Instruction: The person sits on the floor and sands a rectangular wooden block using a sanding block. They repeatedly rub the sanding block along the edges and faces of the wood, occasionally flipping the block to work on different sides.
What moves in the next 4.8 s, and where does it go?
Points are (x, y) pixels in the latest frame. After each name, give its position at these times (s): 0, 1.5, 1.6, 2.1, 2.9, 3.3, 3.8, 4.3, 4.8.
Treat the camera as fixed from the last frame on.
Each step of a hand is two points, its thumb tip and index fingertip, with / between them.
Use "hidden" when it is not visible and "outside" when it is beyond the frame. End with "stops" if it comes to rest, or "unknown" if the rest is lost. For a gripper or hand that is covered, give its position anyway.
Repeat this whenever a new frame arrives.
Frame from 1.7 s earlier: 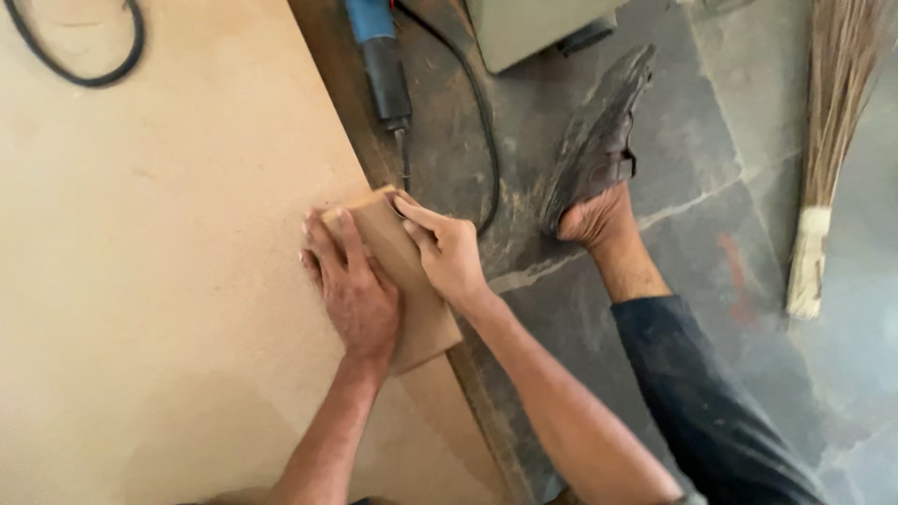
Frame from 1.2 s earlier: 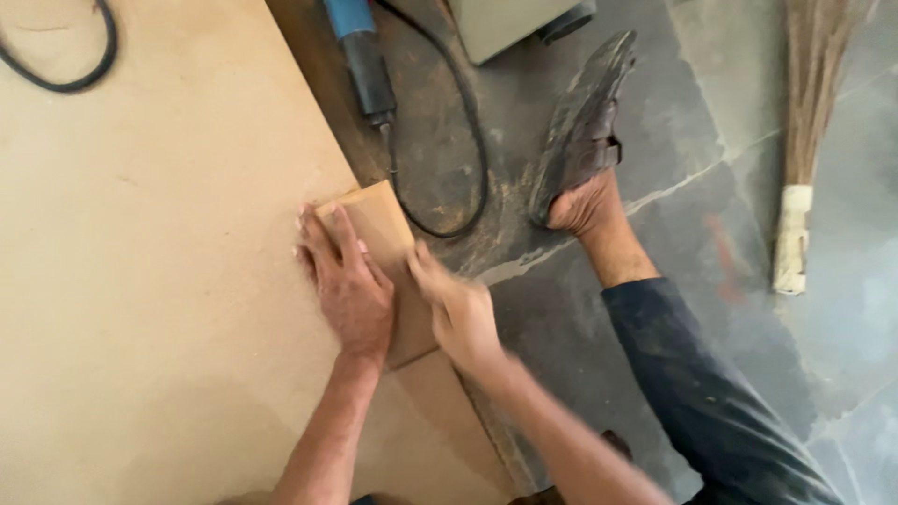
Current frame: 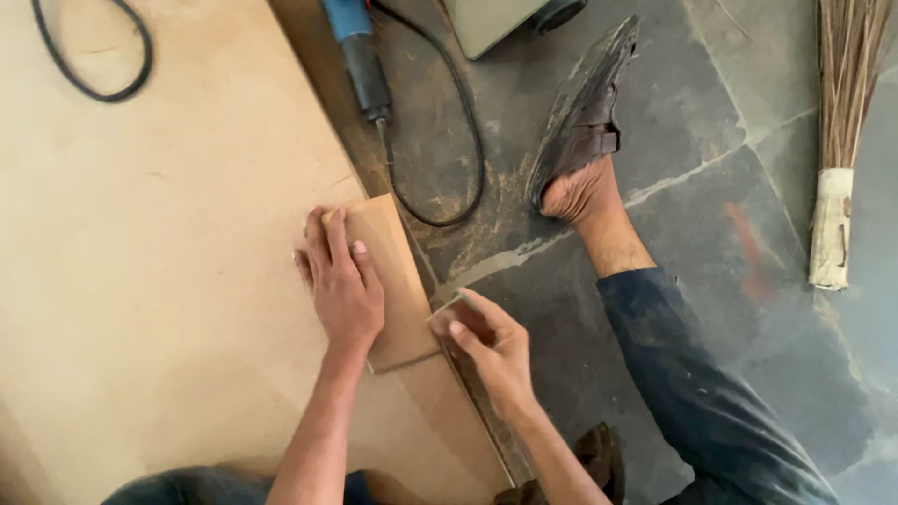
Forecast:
brown sanding block: (456, 321) (457, 319) (430, 322) (425, 288) (441, 313) (452, 333) (416, 270) (429, 293) (438, 324)
right hand: (453, 326)/(459, 293) (465, 339)/(467, 300) (435, 340)/(433, 306) (442, 317)/(421, 281) (451, 325)/(439, 291) (464, 354)/(456, 317) (445, 307)/(417, 265) (448, 339)/(417, 290) (459, 362)/(422, 319)

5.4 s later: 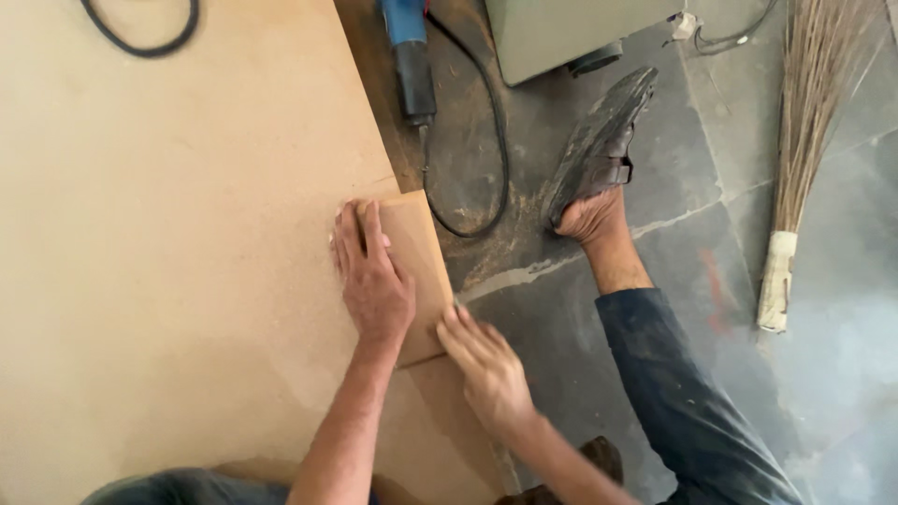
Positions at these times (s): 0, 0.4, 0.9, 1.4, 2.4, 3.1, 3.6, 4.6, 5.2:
beveled wooden block: (408, 279) (412, 276) (398, 275) (374, 315) (380, 310) (375, 310) (374, 308) (386, 313) (390, 310)
brown sanding block: (455, 318) (421, 195) (541, 334) (511, 345) (456, 321) (453, 306) (454, 320) (448, 277) (445, 256)
left hand: (384, 250)/(370, 201) (383, 245)/(373, 203) (359, 248)/(331, 222) (452, 328)/(395, 249) (446, 328)/(414, 247) (444, 323)/(405, 244) (444, 325)/(401, 243) (453, 335)/(409, 247) (462, 329)/(418, 253)
right hand: (478, 364)/(443, 323) (435, 227)/(407, 192) (552, 360)/(551, 334) (531, 343)/(516, 324) (463, 346)/(459, 304) (466, 340)/(444, 293) (472, 345)/(453, 304) (469, 319)/(452, 272) (467, 290)/(451, 249)

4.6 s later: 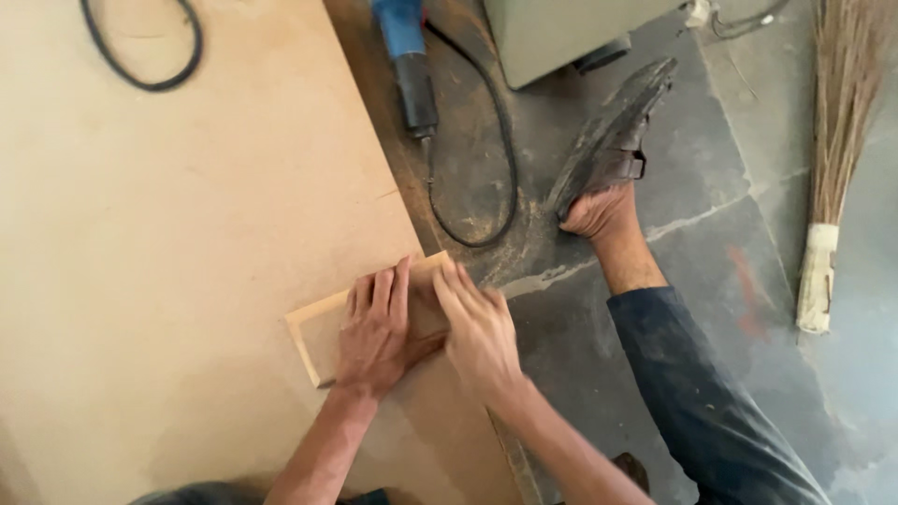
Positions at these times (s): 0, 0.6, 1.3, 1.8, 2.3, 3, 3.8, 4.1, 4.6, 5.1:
brown sanding block: (442, 282) (439, 261) (466, 325) (463, 331) (442, 282) (455, 324) (459, 316) (434, 272) (443, 280) (469, 327)
left hand: (449, 339)/(401, 254) (457, 333)/(411, 259) (448, 335)/(407, 257) (452, 338)/(414, 262) (447, 332)/(417, 256) (454, 334)/(407, 253) (450, 338)/(409, 254) (451, 341)/(411, 257) (454, 340)/(406, 256) (453, 343)/(418, 265)
right hand: (465, 323)/(444, 277) (462, 295)/(444, 254) (477, 346)/(468, 315) (483, 354)/(469, 316) (460, 322)/(441, 275) (469, 353)/(449, 306) (476, 344)/(450, 303) (459, 312)/(436, 269) (464, 313)/(447, 278) (472, 334)/(467, 301)

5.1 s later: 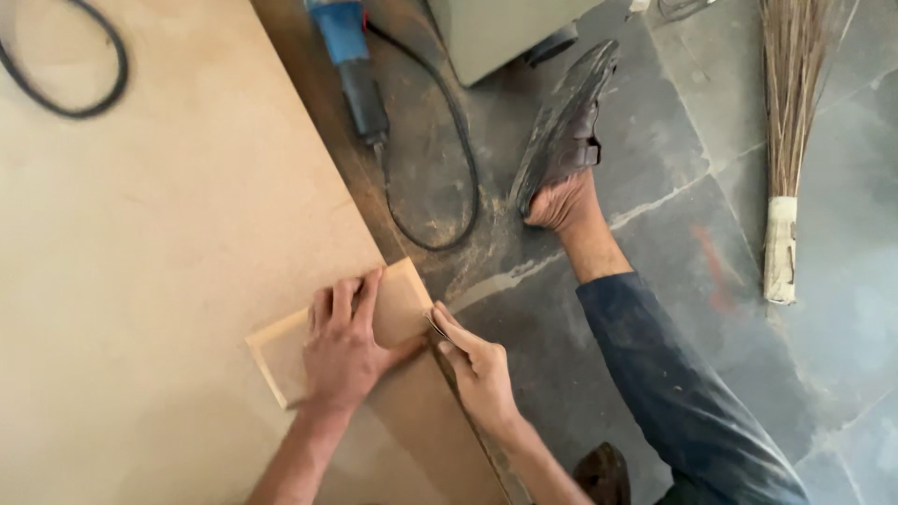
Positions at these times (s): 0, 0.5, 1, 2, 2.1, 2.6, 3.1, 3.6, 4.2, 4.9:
brown sanding block: (438, 324) (435, 332) (431, 308) (415, 269) (426, 305) (436, 335) (428, 300) (414, 280) (411, 283) (400, 287)
right hand: (441, 331)/(433, 298) (442, 343)/(431, 311) (430, 332)/(424, 299) (415, 282)/(416, 249) (426, 329)/(427, 290) (434, 343)/(437, 306) (429, 319)/(428, 285) (425, 308)/(416, 267) (441, 328)/(410, 286) (426, 323)/(395, 282)

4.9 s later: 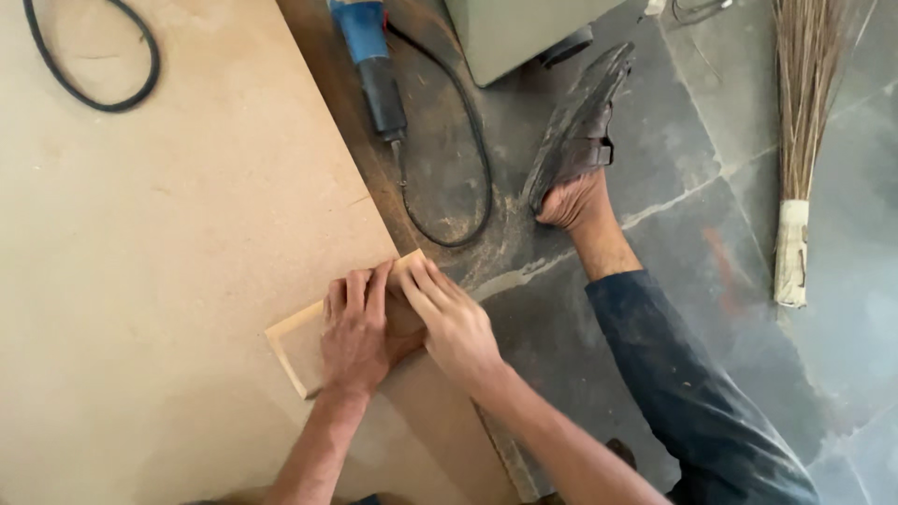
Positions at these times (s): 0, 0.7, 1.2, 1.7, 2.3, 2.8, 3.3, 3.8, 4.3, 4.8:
beveled wooden block: (363, 323) (360, 323) (347, 334) (369, 361) (412, 421) (448, 406) (427, 353) (425, 332) (417, 314) (417, 312)
brown sanding block: (411, 282) (447, 345) (534, 354) (528, 418) (522, 418) (516, 401) (520, 336) (471, 347) (456, 325) (463, 364)
left hand: (424, 337)/(388, 259) (437, 333)/(387, 256) (417, 354)/(365, 258) (371, 378)/(348, 368) (388, 458)/(373, 430) (430, 444)/(402, 402) (440, 329)/(383, 278) (412, 275)/(394, 242) (383, 280)/(383, 238) (382, 275)/(375, 234)
right hand: (434, 319)/(407, 276) (460, 344)/(447, 309) (546, 362)/(535, 346) (537, 424)/(531, 401) (538, 417)/(516, 399) (512, 407)/(495, 375) (526, 345)/(524, 334) (478, 361)/(471, 327) (472, 360)/(447, 320) (489, 396)/(461, 355)

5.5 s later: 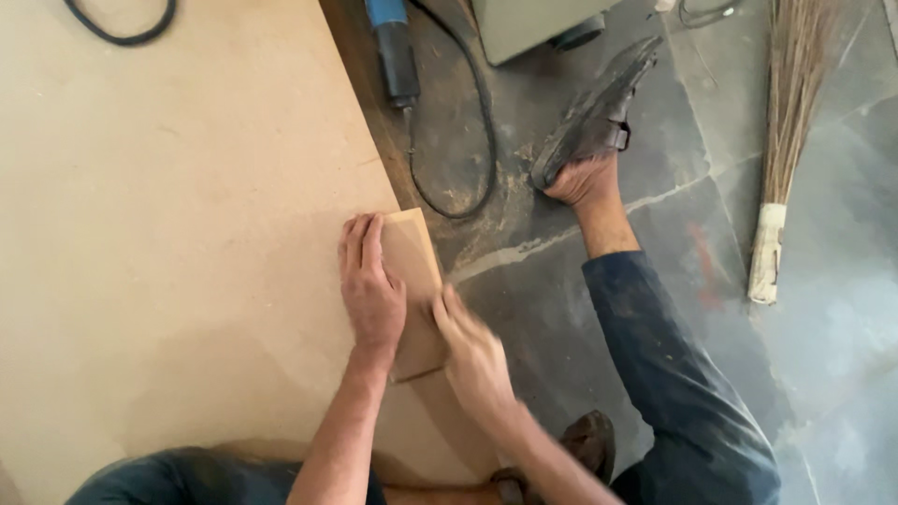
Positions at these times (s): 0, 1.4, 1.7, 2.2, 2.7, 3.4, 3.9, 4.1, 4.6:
brown sanding block: (442, 306) (411, 228) (448, 349) (454, 334) (455, 314) (461, 357) (464, 334) (445, 286) (469, 343)
left hand: (375, 261)/(377, 216) (370, 260)/(362, 218) (365, 259)/(358, 217) (373, 263)/(362, 213) (372, 266)/(363, 215) (374, 268)/(365, 217) (375, 256)/(368, 208) stops
right hand: (462, 350)/(442, 298) (431, 276)/(406, 225) (471, 391)/(447, 345) (475, 359)/(453, 323) (480, 347)/(459, 306) (482, 380)/(463, 341) (484, 369)/(457, 320) (459, 331)/(441, 276) (482, 383)/(459, 336)

